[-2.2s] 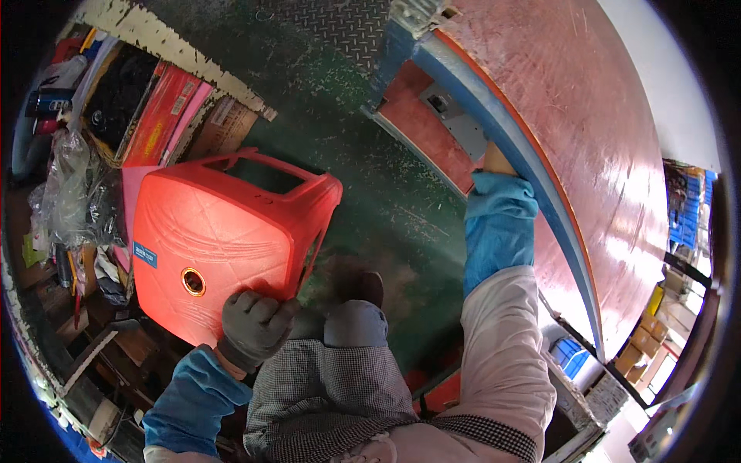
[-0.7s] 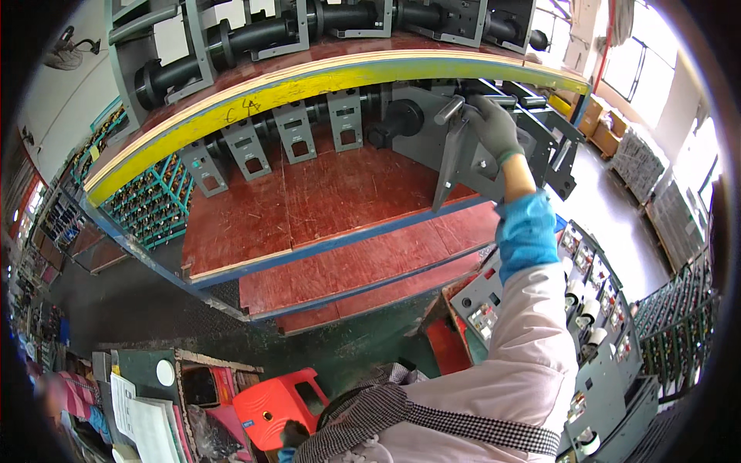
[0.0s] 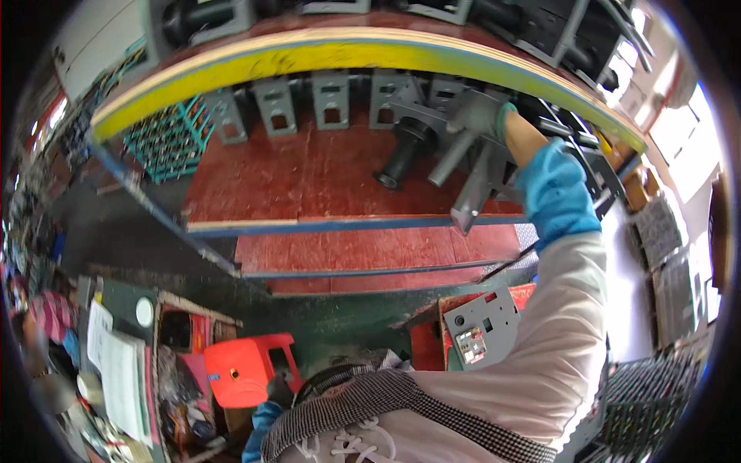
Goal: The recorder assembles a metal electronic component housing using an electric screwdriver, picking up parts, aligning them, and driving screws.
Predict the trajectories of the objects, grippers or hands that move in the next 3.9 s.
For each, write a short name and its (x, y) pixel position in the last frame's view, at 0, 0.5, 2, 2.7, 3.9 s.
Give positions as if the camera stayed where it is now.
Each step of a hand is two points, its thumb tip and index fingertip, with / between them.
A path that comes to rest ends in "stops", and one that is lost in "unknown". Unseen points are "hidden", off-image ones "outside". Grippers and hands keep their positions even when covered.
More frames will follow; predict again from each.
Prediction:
red plastic stool: (245, 369) (230, 384) hidden hidden hidden
gray metal housing frame with black spindle: (452, 156) (305, 325) outside outside outside
left hand: (290, 381)/(287, 378) (263, 368)/(273, 369) outside outside outside
right hand: (459, 131)/(455, 123) (339, 291)/(333, 279) unknown

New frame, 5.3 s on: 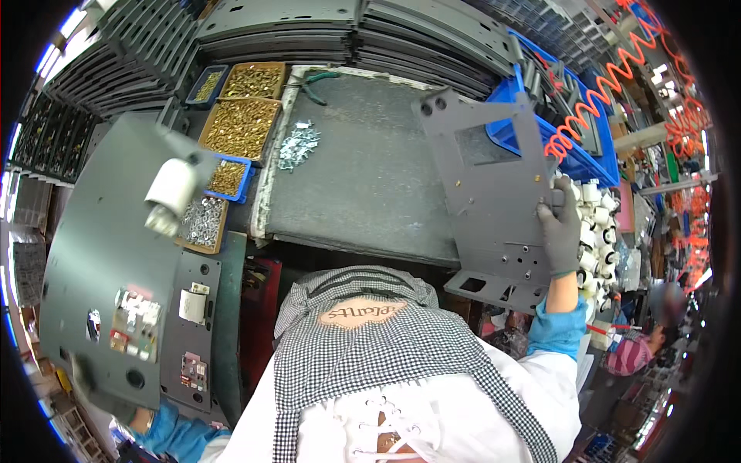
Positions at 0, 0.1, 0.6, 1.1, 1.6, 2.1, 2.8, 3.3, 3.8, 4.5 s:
gray metal housing frame with black spindle: (492, 203) (520, 200) (622, 234) (519, 164) (431, 153) (438, 157) (448, 168) (443, 169) (450, 170) (473, 177)
gray base plate with white capacitor and circuit board: (122, 260) (175, 212) (424, 191) (407, 187) (400, 201) (403, 202) stops
handful of brass screws: hidden hidden hidden hidden hidden hidden hidden (287, 197) (409, 101) (453, 120)
left hand: (78, 365)/(79, 340) (91, 307)/(96, 286) (350, 149)/(362, 154) (329, 166)/(319, 155) (338, 198)/(327, 182) (337, 193)/(329, 180) (333, 186)/(327, 189) (273, 185)/(284, 177) (415, 82)/(423, 94) (455, 108)/(454, 114)
right hand: (543, 207)/(556, 178) (573, 217)/(589, 189) (659, 282)/(680, 269) (572, 186)/(578, 157) (486, 163)/(474, 136) (491, 174)/(477, 148) (488, 174)/(477, 151) (492, 179)/(478, 153) (481, 182)/(475, 150) (507, 219)/(526, 214)

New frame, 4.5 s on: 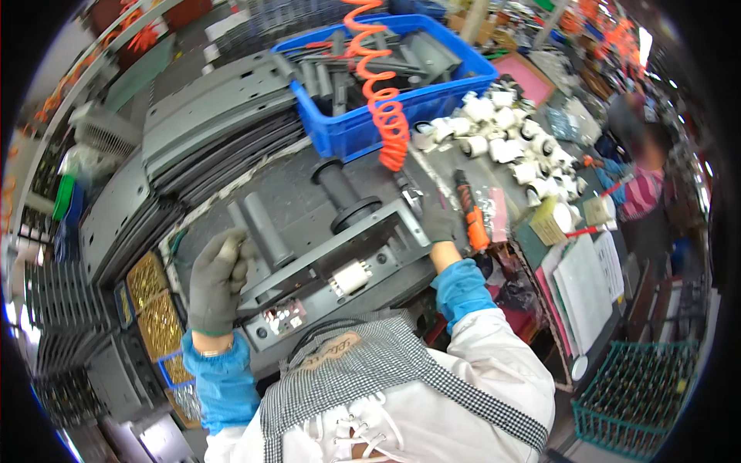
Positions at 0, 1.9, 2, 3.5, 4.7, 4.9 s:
gray metal housing frame with black spindle: (318, 249) (318, 249) (318, 249) (303, 257) (279, 275) (291, 267)
power screwdriver with long bit and orange coiled hose: (412, 199) (433, 192) (433, 194) (367, 302) (371, 310) (382, 302)
left hand: (227, 240)/(240, 235) (223, 228)/(245, 226) (222, 228)/(243, 226) (259, 290)/(266, 271) (238, 291)/(223, 258) (267, 297)/(252, 265)
right hand: (411, 218)/(427, 196) (483, 177)/(485, 101) (477, 177)/(480, 103) (324, 295)/(328, 262) (345, 297)/(363, 250) (347, 293)/(364, 250)

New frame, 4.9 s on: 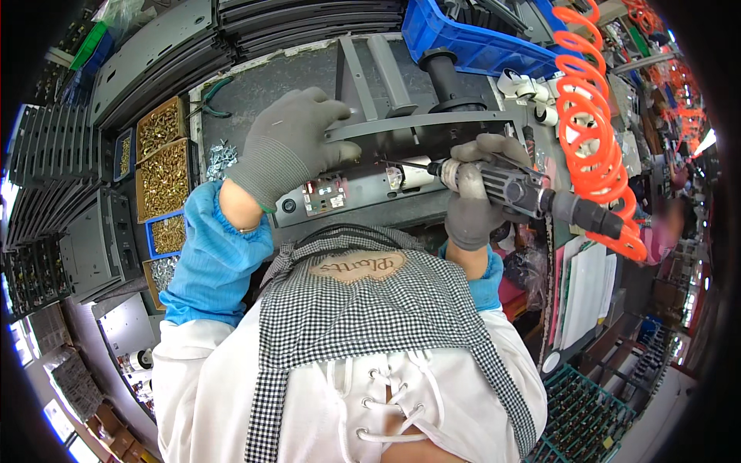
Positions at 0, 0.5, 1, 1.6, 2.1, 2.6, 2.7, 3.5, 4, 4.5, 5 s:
gray metal housing frame with black spindle: (399, 124) (402, 125) (400, 126) (384, 128) (368, 126) stops
power screwdriver with long bit and orange coiled hose: (509, 189) (509, 180) (495, 176) (457, 135) (597, 220) (504, 87) (493, 79) (486, 66) (465, 31) (390, 1) (338, 11)
handful of brass screws: hidden hidden hidden hidden (205, 131) (237, 159) (236, 151) (247, 135) (254, 116) hidden hidden
left hand: (350, 149)/(342, 110) (339, 144)/(340, 123) (340, 142)/(340, 124) (342, 142)/(346, 124) (200, 128)/(211, 108) (216, 154)/(240, 141) (211, 155)/(247, 143) (224, 128)/(258, 128) (239, 97)/(279, 110) (316, 95)/(323, 91) (345, 124)/(354, 104)
right hand: (462, 171)/(496, 136) (467, 161)/(497, 136) (444, 160)/(470, 131) (402, 136)/(436, 98) (606, 218)/(643, 170) (583, 81)/(566, 16) (560, 62)/(555, 13) (554, 59)/(529, 2) (600, 42)/outside outside (309, 21)/outside

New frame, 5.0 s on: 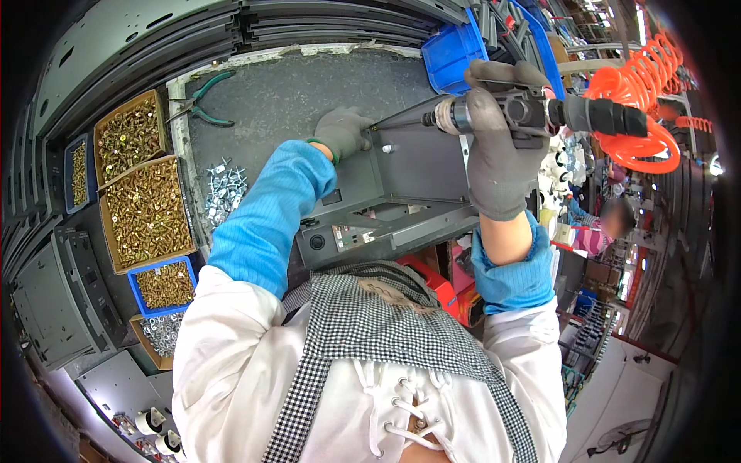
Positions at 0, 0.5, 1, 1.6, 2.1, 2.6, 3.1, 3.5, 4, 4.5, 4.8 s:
power screwdriver with long bit and orange coiled hose: (515, 113) (505, 101) (519, 120) (546, 153) (544, 154) (550, 160) (553, 164) (554, 163) (553, 166) (525, 131) (500, 114)
left hand: (364, 147)/(372, 125) (368, 145)/(374, 127) (370, 144)/(372, 122) (358, 143)/(363, 134) (352, 148)/(362, 137) (351, 144)/(360, 134) (348, 142)/(357, 133) (352, 147)/(362, 136) (352, 151)/(364, 143) (357, 148)/(361, 124) (362, 147)/(365, 125)
right hand: (477, 99)/(519, 66) (467, 91)/(501, 60) (496, 105)/(524, 73) (549, 142)/(578, 108) (551, 144)/(575, 113) (565, 151)/(584, 124) (567, 155)/(586, 135) (565, 150)/(582, 132) (567, 156)/(586, 137) (494, 120)/(534, 87) (460, 111)/(504, 72)

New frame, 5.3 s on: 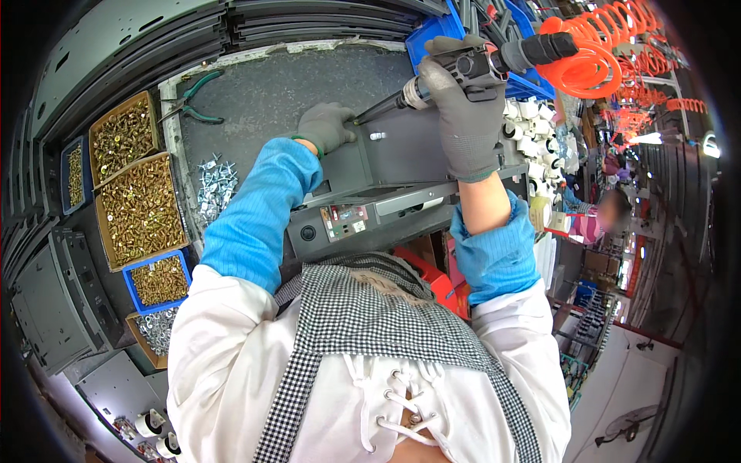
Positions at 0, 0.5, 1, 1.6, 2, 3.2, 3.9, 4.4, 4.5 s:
power screwdriver with long bit and orange coiled hose: (469, 72) (459, 70) (465, 70) (541, 105) (565, 227) (503, 280) (441, 271) (394, 220) (397, 215)
handful of brass screws: hidden hidden hidden (262, 150) (277, 181) hidden hidden hidden hidden
left hand: (352, 136)/(353, 117) (352, 137)/(352, 118) (288, 116)/(287, 101) (250, 138)/(264, 133) (256, 169)/(277, 178) (280, 228)/(256, 197) (298, 229)/(287, 202) (282, 224)/(266, 200) (267, 224)/(255, 205)
right hand: (428, 67)/(456, 37) (420, 72)/(435, 47) (425, 71)/(437, 53) (508, 86)/(520, 55) (588, 230)/(620, 172) (509, 275)/(550, 223) (379, 271)/(409, 228) (328, 242)/(342, 199) (329, 238)/(345, 194)

